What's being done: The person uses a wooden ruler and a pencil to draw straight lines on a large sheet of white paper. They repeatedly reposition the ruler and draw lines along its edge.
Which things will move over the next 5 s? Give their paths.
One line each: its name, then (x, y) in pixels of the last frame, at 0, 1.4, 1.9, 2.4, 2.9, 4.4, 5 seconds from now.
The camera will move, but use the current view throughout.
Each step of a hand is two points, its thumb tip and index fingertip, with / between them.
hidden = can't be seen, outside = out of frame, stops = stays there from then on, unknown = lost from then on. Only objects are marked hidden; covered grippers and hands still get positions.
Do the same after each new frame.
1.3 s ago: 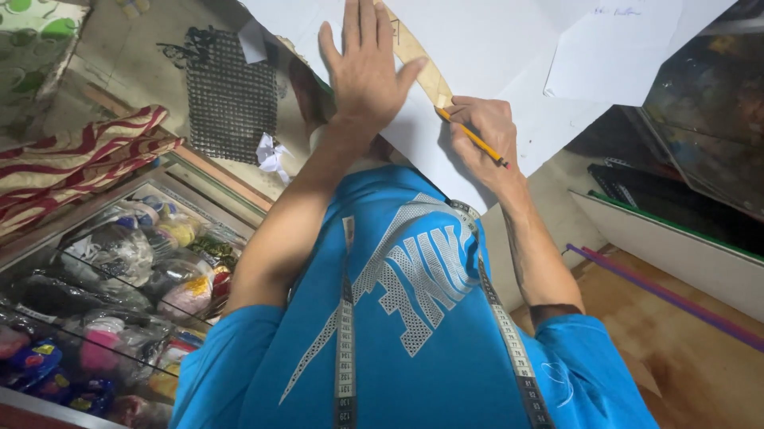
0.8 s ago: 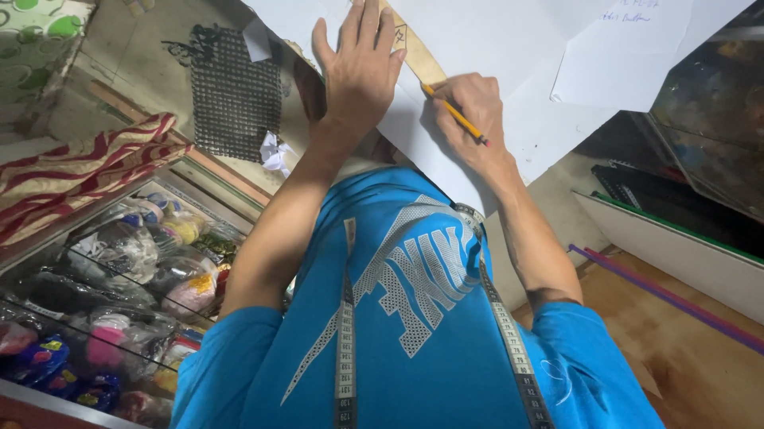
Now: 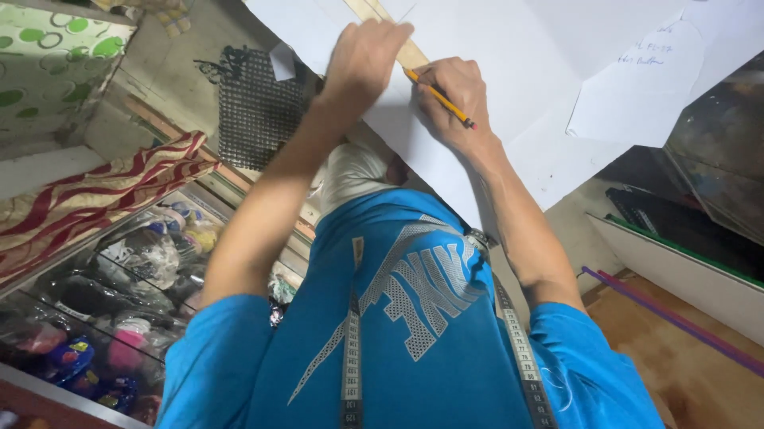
curved wooden ruler: (408, 52) (377, 28) (405, 55) (423, 72) (440, 88) (433, 82) (425, 81)
yellow pencil: (441, 98) (426, 44) (439, 121) (448, 173) (460, 182) (563, 270) (726, 322)
black and white measuring tape: (511, 322) (511, 322) (511, 322) (511, 322) (511, 322) (547, 350) (555, 269)
left hand: (394, 43)/(406, 35) (369, 24)/(361, 17) (371, 15)/(369, 16) (348, 18)/(358, 23) (435, 66)/(407, 11) (433, 68)/(375, 10) (429, 69)/(373, 12)
right hand: (425, 83)/(423, 92) (407, 32)/(410, 37) (490, 78)/(474, 58) (462, 181)/(474, 137) (477, 183)/(482, 149) (554, 257)/(551, 258) (697, 301)/(684, 298)

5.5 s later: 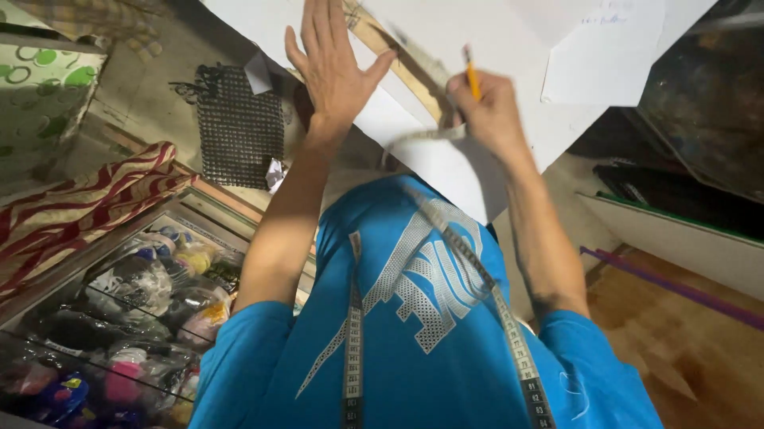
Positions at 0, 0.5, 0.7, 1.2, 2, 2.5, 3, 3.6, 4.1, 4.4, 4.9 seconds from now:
curved wooden ruler: (388, 52) (379, 46) (376, 42) (377, 45) (385, 54) (384, 54) (389, 59) (404, 76) (403, 75) (403, 70) (377, 38)
yellow pencil: (473, 79) (449, 105) (446, 103) (450, 106) (433, 123) (432, 122) (447, 121) (486, 157) (479, 161) (495, 148) (515, 142)
black and white measuring tape: (439, 220) (413, 213) (414, 211) (416, 210) (413, 200) (416, 199) (420, 200) (489, 195) (490, 204) (488, 205) (356, 238)
left hand: (397, 48)/outside (393, 44)/(353, 2) (392, 46)/(363, 3) (397, 48)/outside (378, 24)/(345, 11) (370, 16)/(345, 13) (368, 13)/(342, 10) (366, 14)/outside (366, 15)/outside (371, 14)/outside (340, 11)/(341, 11)
right hand: (449, 80)/(450, 105) (442, 103)/(442, 123) (444, 105)/(439, 117) (456, 114)/(437, 91) (456, 112)/(433, 93) (453, 122)/(432, 91) (457, 113)/(439, 92) (496, 145)/(481, 131) (487, 151)/(476, 133) (491, 142)/(484, 130) (505, 143)/(512, 123)

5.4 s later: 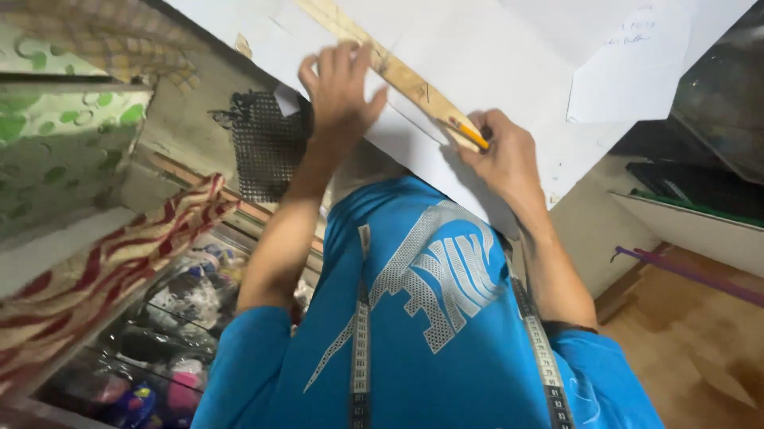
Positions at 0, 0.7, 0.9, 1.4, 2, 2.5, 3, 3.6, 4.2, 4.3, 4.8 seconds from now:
curved wooden ruler: (389, 68) (320, 29) (340, 41) (374, 64) (379, 66) (377, 65) (368, 58) (378, 64) stops
yellow pencil: (472, 135) (406, 38) (428, 58) (421, 65) (421, 66) (419, 61) (417, 53) (437, 75) stops
left hand: (381, 87)/(367, 47) (310, 15)/(351, 51) (292, 15)/(329, 16) outside outside outside outside (362, 37)/outside (350, 41)/outside (347, 37)/outside (341, 26)/outside
right hand: (463, 153)/(475, 135) (366, 47)/(363, 18) (400, 73)/(407, 81) (409, 80)/(413, 86) (407, 82)/(420, 86) (409, 78)/(419, 86) (398, 74)/(427, 86) (420, 98)/(444, 95) (419, 97)/(451, 100) (421, 96)/(452, 99) (418, 96)/(444, 98)

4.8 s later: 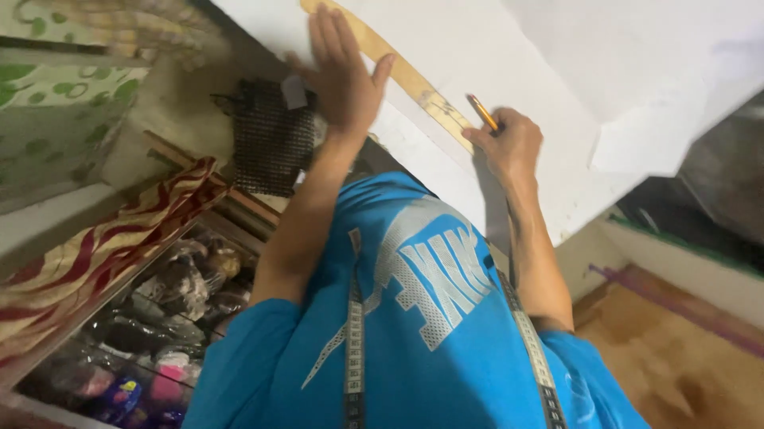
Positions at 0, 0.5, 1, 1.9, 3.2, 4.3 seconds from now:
curved wooden ruler: (426, 95) (427, 99) (427, 99) (428, 100) (393, 73) (424, 102)
yellow pencil: (483, 114) (485, 114) (486, 113) (489, 113) (411, 59) outside
left hand: (394, 53)/(334, 13) (403, 65)/(333, 17) (404, 61)/(333, 17) (414, 83)/(339, 23) (409, 81)/(335, 23) (411, 84)/(337, 29)
right hand: (463, 132)/(489, 139) (462, 132)/(489, 142) (462, 132)/(490, 141) (465, 133)/(494, 140) (404, 58)/(389, 50) outside/(314, 5)

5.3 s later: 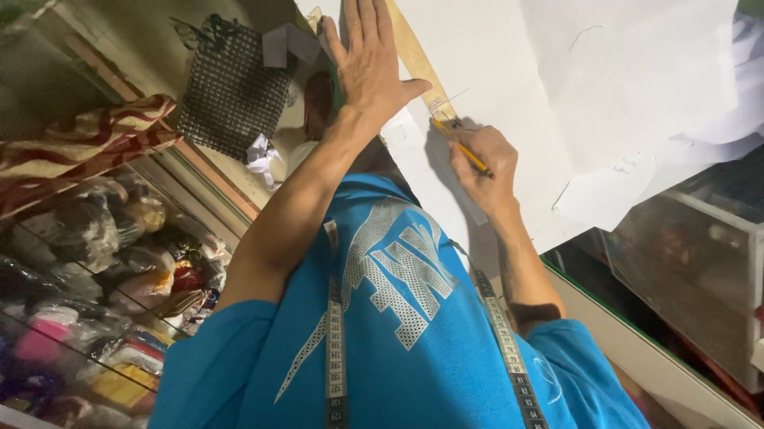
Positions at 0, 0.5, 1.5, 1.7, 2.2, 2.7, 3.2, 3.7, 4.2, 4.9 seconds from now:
curved wooden ruler: (434, 98) (434, 91) (416, 47) (409, 30) outside outside (444, 95) (434, 94) (440, 97) (419, 54)
yellow pencil: (462, 148) (457, 135) (440, 89) (435, 70) (420, 39) (393, 4) (385, 1) outside outside (449, 75)
left hand: (434, 82)/outside (434, 81)/outside outside/(374, 2) outside/(360, 0) outside outside/(375, 1) outside outside outside outside
right hand: (455, 144)/(453, 147) (449, 129)/(445, 128) (430, 79)/(423, 80) (426, 60)/(416, 63) (412, 30)/(403, 35) outside outside outside outside (439, 86)/(450, 84)

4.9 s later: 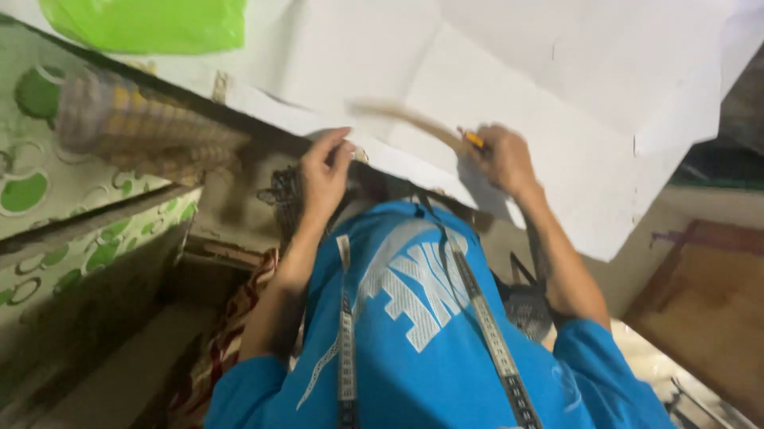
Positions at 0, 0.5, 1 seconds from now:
curved wooden ruler: (444, 136) (325, 110) (166, 221)
yellow pencil: (474, 139) (416, 139) (552, 29)
left hand: (348, 145)/(346, 129) (296, 88)/(299, 110) (106, 228)/(83, 234)
right hand: (470, 151)/(477, 146) (389, 174)/(408, 179) outside

